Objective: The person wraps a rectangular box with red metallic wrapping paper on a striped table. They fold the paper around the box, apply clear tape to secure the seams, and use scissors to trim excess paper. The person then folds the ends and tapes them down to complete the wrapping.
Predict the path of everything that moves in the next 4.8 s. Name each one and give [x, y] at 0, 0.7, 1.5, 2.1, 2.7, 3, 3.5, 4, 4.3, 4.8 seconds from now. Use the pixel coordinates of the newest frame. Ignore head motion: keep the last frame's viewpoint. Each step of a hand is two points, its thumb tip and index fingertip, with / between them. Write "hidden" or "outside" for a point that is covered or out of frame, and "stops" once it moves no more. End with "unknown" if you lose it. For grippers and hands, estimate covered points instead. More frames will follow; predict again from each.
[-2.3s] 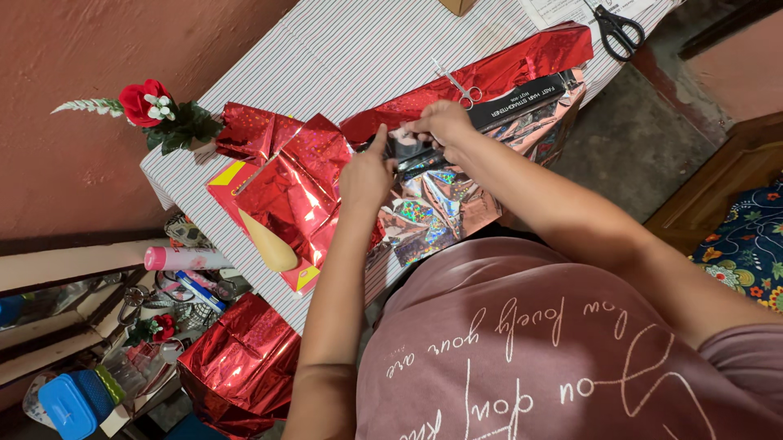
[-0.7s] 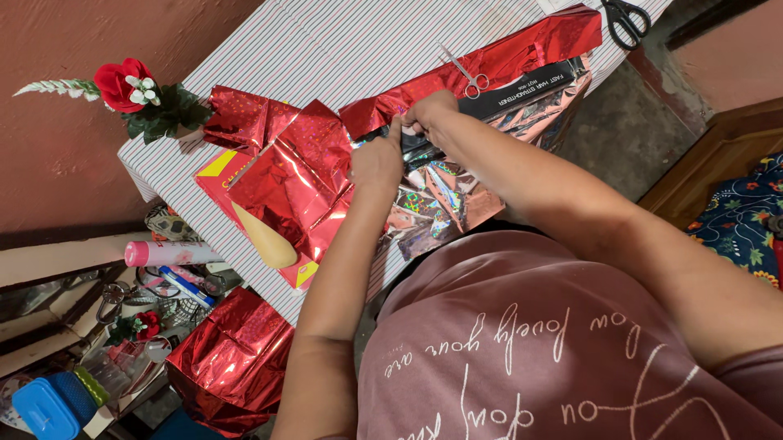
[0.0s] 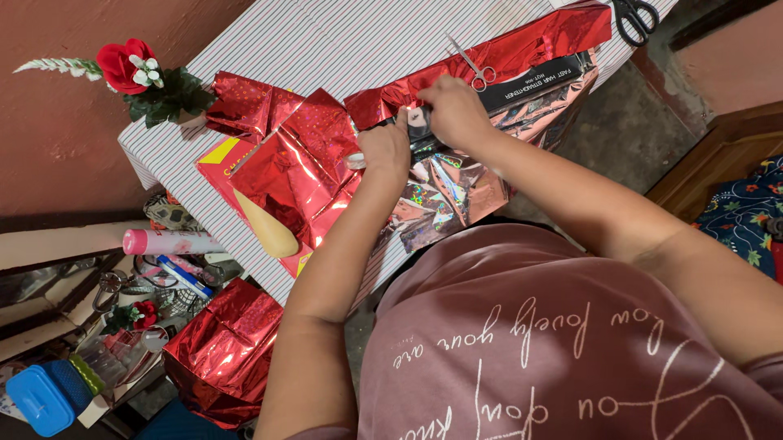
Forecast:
black-handled scissors: [633, 16] [633, 16] [633, 16] [633, 16] outside [613, 14] outside [650, 46] [652, 42] [653, 28]
clear tape roll: [356, 160] hidden hidden hidden [517, 75] [523, 77] [526, 76] [534, 85] [542, 89] [534, 81]
red and silver wrapping sheet: [471, 171] [466, 172] [445, 144] stops
left hand: [393, 139]/[400, 107] [383, 147]/[385, 101] [370, 115]/[347, 46] [492, 69]/[491, 18] [514, 78]/[507, 32] [514, 72]/[500, 25] [518, 73]/[496, 19] [529, 78]/[507, 22] [539, 84]/[524, 26] [530, 74]/[508, 22]
right hand: [431, 110]/[421, 98] [421, 122]/[403, 107] [452, 124]/[432, 108] [605, 65]/[608, 41] [586, 47]/[591, 28] [584, 48]/[583, 37] [606, 42]/[613, 17] [599, 90]/[574, 66] [605, 86]/[578, 64] [592, 74]/[579, 44]

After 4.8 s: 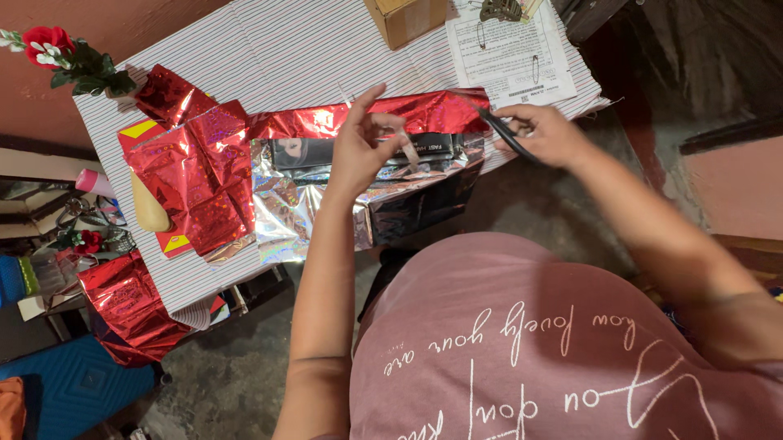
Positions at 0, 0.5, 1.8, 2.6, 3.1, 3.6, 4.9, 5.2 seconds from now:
black-handled scissors: [495, 125] [420, 124] [429, 127] [492, 145] [488, 144] [494, 139] [525, 118] [525, 118]
clear tape roll: [409, 149] [415, 155] [420, 160] [423, 165] [422, 168] [419, 165] [438, 179] hidden
left hand: [404, 142]/[384, 89] [419, 133]/[383, 85] [419, 140]/[364, 82] [418, 146]/[375, 79] [419, 153]/[383, 77] [417, 151]/[380, 77] [432, 165]/[407, 92] [416, 144]/[423, 82]
right hand: [495, 149]/[489, 116] [420, 165]/[428, 122] [425, 157]/[429, 130] [519, 161]/[497, 143] [516, 155]/[492, 140] [525, 148]/[504, 134] [442, 140]/[453, 122] [448, 142]/[469, 139]

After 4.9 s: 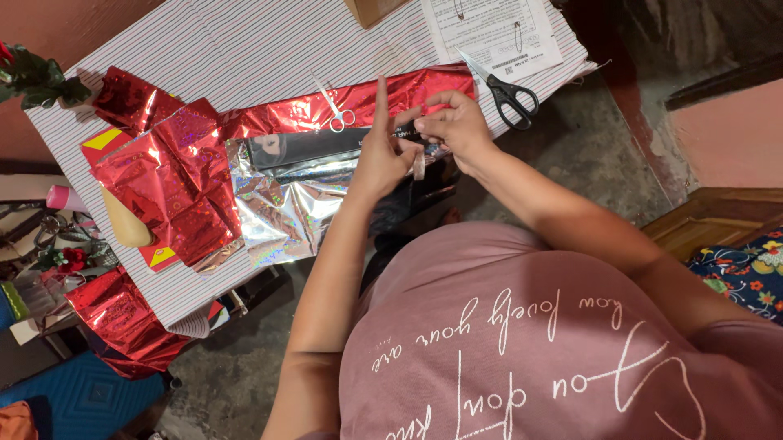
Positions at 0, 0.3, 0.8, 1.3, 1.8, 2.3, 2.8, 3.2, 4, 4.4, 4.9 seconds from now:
clear tape roll: [418, 165] hidden hidden hidden hidden hidden [379, 102] [399, 114] [385, 134] [396, 135] [368, 147]
red and silver wrapping sheet: [336, 183] [336, 183] [367, 164] [369, 166] [364, 167] [365, 164] [398, 167] stops
left hand: [411, 151]/[375, 78] [392, 132]/[389, 67] [407, 100]/[420, 93] [413, 113]/[408, 101] [407, 117]/[404, 118] [403, 110]/[402, 115] [373, 88]/[393, 47] [388, 100]/[384, 51] [366, 130]/[331, 108] [389, 129]/[370, 107] [361, 158]/[351, 134]
right hand: [419, 124]/[429, 103] [426, 123]/[447, 118] [428, 116]/[448, 107] [423, 115]/[441, 108] [421, 116]/[428, 115] [440, 96]/[435, 103] [445, 122]/[446, 104] [428, 143]/[439, 106] [381, 141]/[384, 131] [397, 138]/[387, 124] [364, 155]/[354, 143]

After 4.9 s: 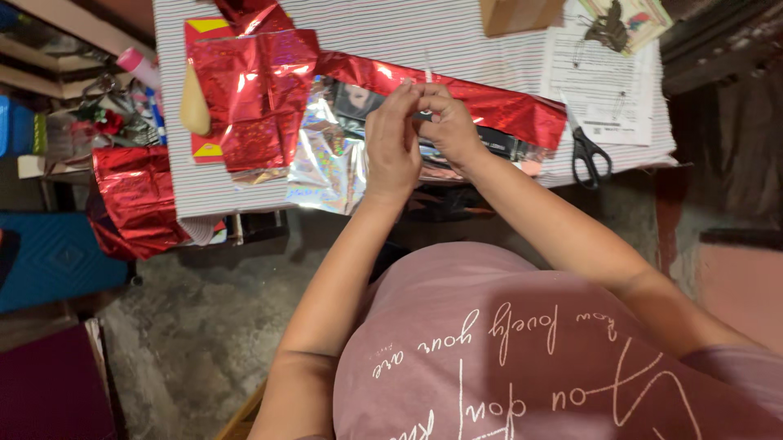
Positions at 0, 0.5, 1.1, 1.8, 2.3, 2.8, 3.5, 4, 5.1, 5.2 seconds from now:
clear tape roll: [418, 117] [338, 104] [327, 107] [282, 99] [302, 107] [327, 112] [333, 96] [373, 38] outside outside
pale yellow oblong case: [194, 104] [194, 104] [260, 107] [243, 57] [272, 60] [288, 66] [300, 64] [343, 15] outside outside
left hand: [409, 121]/[413, 91] [294, 89]/[254, 55] [270, 124]/[255, 114] [243, 94]/[225, 71] [274, 96]/[254, 66] [285, 98]/[272, 70] [288, 83]/[294, 82] [334, 25]/[342, 38] [455, 97]/[453, 88] [468, 106]/[466, 100]
right hand: [409, 126]/[406, 111] [337, 100]/[338, 96] [325, 97]/[327, 96] [263, 87]/[267, 88] [287, 89]/[299, 95] [308, 98]/[332, 79] [358, 60]/[382, 43] [466, 109]/[485, 98] [470, 131]/[492, 117] [468, 131]/[490, 117]

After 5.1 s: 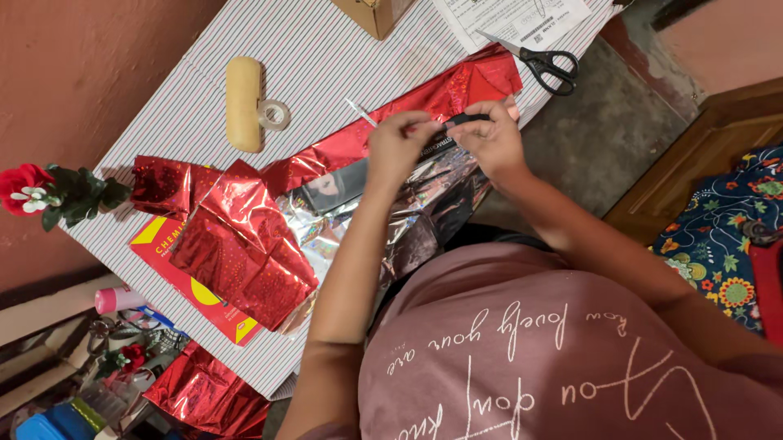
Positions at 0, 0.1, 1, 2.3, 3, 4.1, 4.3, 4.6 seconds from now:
left hand: [435, 125]/[424, 118] [450, 123]/[440, 118] [445, 126]/[444, 129] [458, 107]/[458, 113] [447, 110]/[440, 105] [469, 148]/[462, 110] stops
right hand: [460, 136]/[468, 111] [459, 137]/[468, 113] [460, 140]/[468, 116] [475, 122]/[478, 121] [489, 116]/[491, 111] [480, 113]/[484, 116] [484, 124]/[479, 121] [494, 132]/[483, 120]

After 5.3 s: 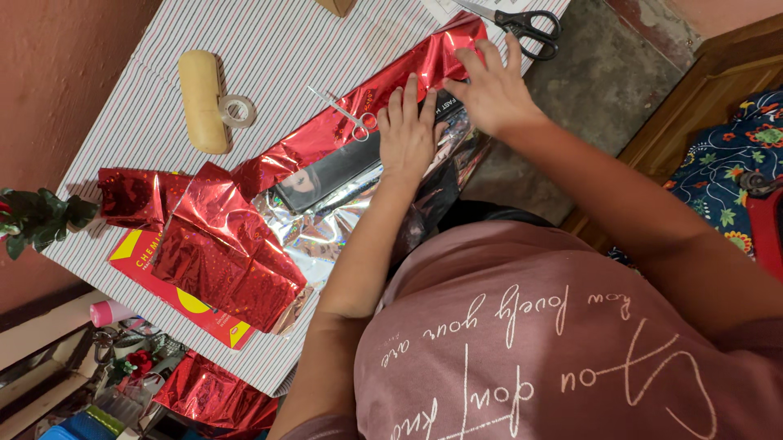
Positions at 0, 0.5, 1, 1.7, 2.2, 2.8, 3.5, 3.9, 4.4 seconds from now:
small silver scissors: [350, 117] [350, 117] [350, 117] [349, 124] outside outside outside stops
red and silver wrapping sheet: [362, 193] [366, 210] [366, 210] [366, 210] [366, 210] [366, 210] [392, 185] [393, 189] [433, 174]
left hand: [444, 126]/[430, 88] [418, 148]/[393, 108] [347, 197]/[296, 172] [358, 193]/[306, 170] [426, 143]/[367, 116] [417, 155]/[368, 135] [401, 220]/[406, 216] [397, 220]/[393, 214] [370, 168]/[389, 166]
right hand: [463, 95]/[453, 85] [423, 119]/[404, 100] [348, 112]/[344, 75] [317, 110]/[330, 103] outside [417, 12]/outside [396, 147]/[321, 105] [465, 219]/[411, 178] [490, 117]/[461, 100]

